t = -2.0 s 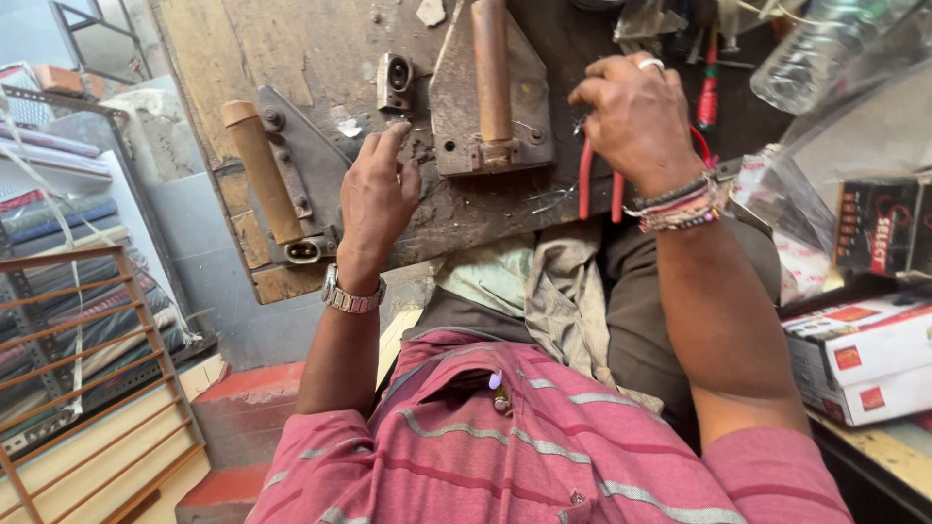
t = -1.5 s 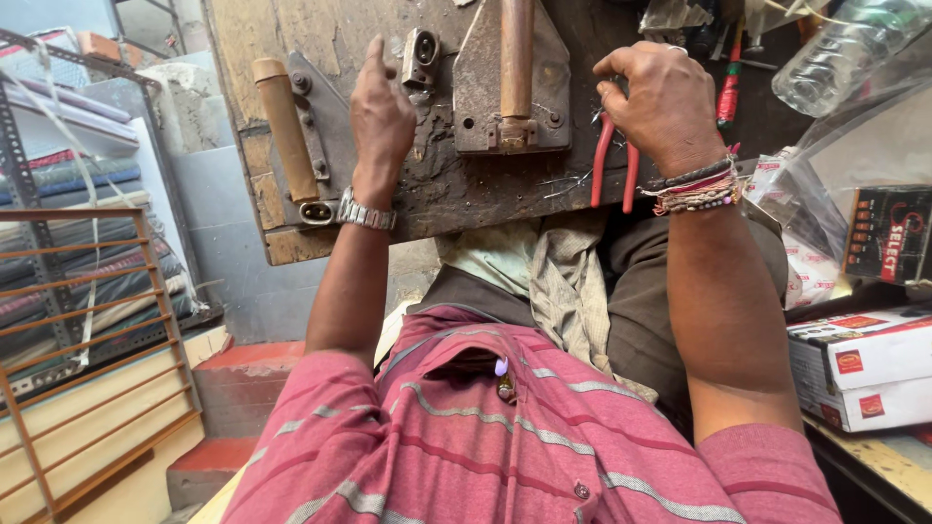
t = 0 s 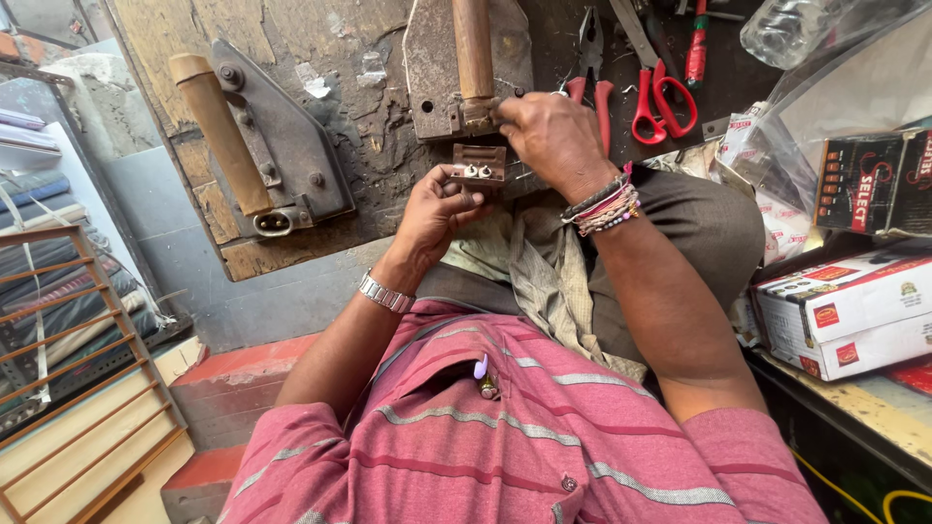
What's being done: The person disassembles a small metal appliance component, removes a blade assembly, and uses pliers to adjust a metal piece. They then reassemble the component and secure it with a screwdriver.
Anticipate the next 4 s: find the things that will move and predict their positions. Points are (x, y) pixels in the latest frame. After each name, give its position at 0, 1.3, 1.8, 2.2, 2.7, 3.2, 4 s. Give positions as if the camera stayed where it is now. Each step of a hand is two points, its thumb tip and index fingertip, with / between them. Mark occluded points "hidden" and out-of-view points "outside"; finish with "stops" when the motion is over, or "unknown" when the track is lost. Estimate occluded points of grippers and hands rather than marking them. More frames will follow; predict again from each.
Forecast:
left hand: (480, 190)/(471, 167) (495, 174)/(481, 155) (496, 170)/(486, 152) stops
right hand: (501, 127)/(504, 118) (504, 145)/(491, 137) (490, 139)/(491, 127) (488, 141)/(484, 129) (510, 146)/(493, 139) (501, 133)/(494, 128) (504, 144)/(484, 137)

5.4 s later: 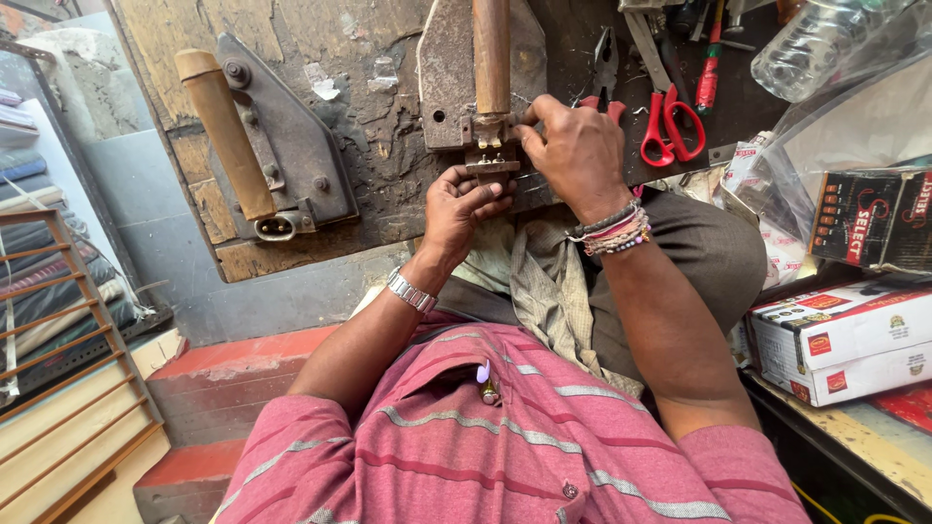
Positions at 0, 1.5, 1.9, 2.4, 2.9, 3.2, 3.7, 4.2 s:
right hand: (517, 130)/(526, 121) (496, 151)/(491, 145) (501, 148)/(489, 144) (511, 153)/(491, 149) (508, 153)/(485, 148) (518, 142)/(504, 135) (521, 160)/(508, 149) (517, 158)/(510, 148)

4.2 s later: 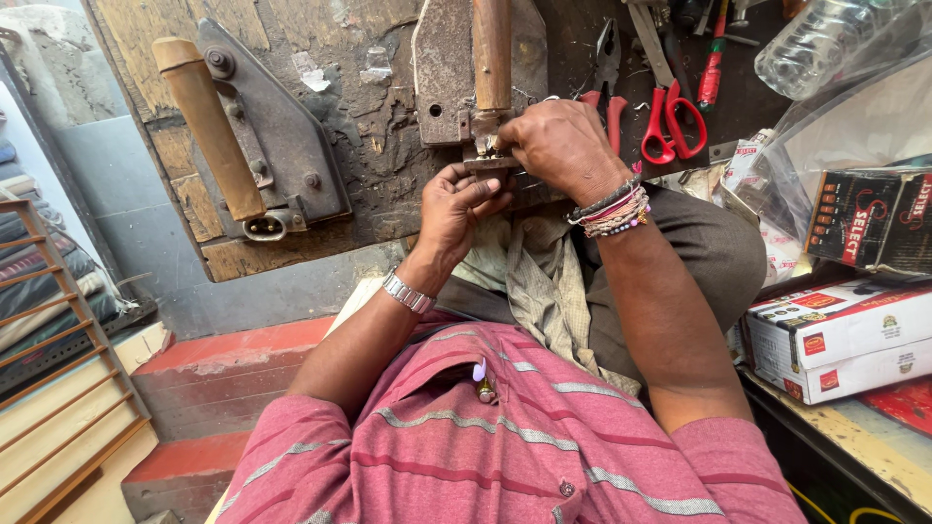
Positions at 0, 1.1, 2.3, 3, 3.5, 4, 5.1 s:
left hand: (496, 176)/(487, 158) (498, 177)/(489, 161) (497, 178)/(486, 164) (495, 175)/(471, 155) (481, 192)/(483, 135) (485, 199)/(493, 157) (493, 212)/(473, 149)
right hand: (513, 149)/(505, 139) (527, 145)/(504, 139) (520, 170)/(511, 143) (514, 164)/(499, 137) (510, 163)/(497, 135) (510, 179)/(512, 157) (516, 208)/(530, 198)

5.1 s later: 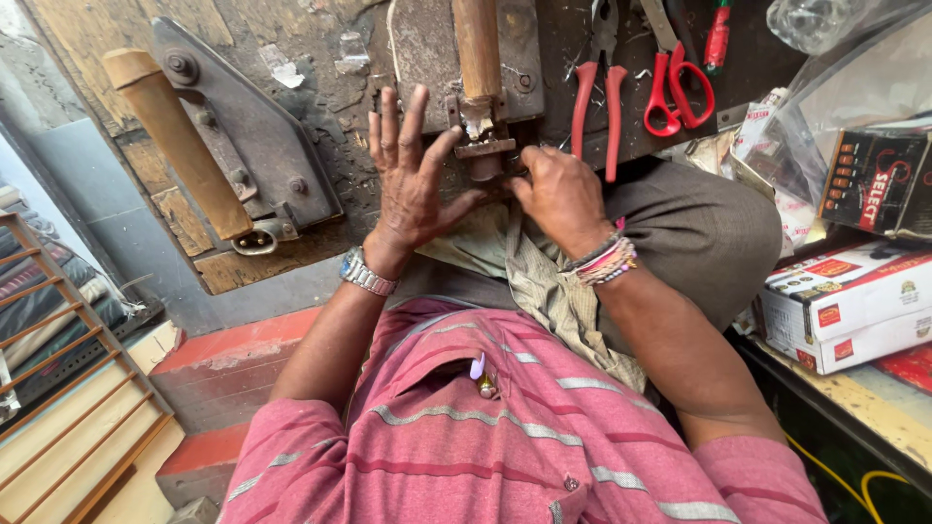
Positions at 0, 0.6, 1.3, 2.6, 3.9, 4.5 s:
left hand: (487, 188)/(460, 125) (474, 181)/(467, 142) (480, 181)/(474, 145) (477, 179)/(473, 142) (480, 169)/(448, 121) (473, 169)/(461, 133)
right hand: (511, 182)/(525, 170) (540, 133)/(545, 128) (486, 131)/(488, 124) (488, 138)/(481, 136) (468, 133)/(480, 136) (485, 158)/(487, 121)

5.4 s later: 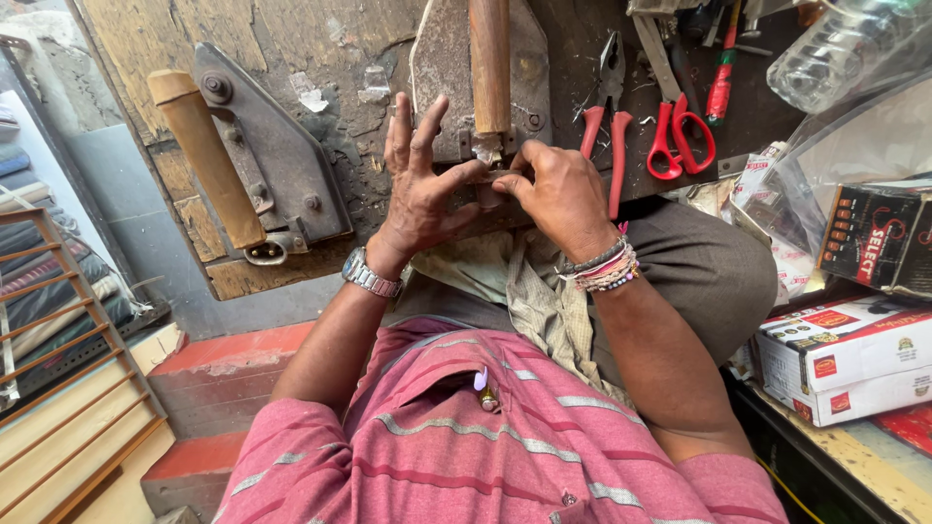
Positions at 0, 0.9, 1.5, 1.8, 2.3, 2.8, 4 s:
brown plug socket connector: (491, 185) (493, 183) (493, 184) (487, 185) (482, 182) (487, 184) (411, 204)
rusty electric iron with brown wooden handle: (484, 82) (484, 82) (488, 69) (487, 66) (483, 63) (480, 64) (499, 134)
left hand: (483, 202)/(478, 168) (481, 199)/(464, 147) (484, 197)/(465, 142) (480, 195)/(460, 140) (477, 192)/(458, 135) (495, 206)/(409, 127) (474, 31)/outside
right hand: (495, 181)/(523, 170) (498, 151)/(508, 153) (486, 158)/(497, 162) (480, 159)/(493, 165) (478, 158)/(489, 162) outside (532, 166)/(559, 105)

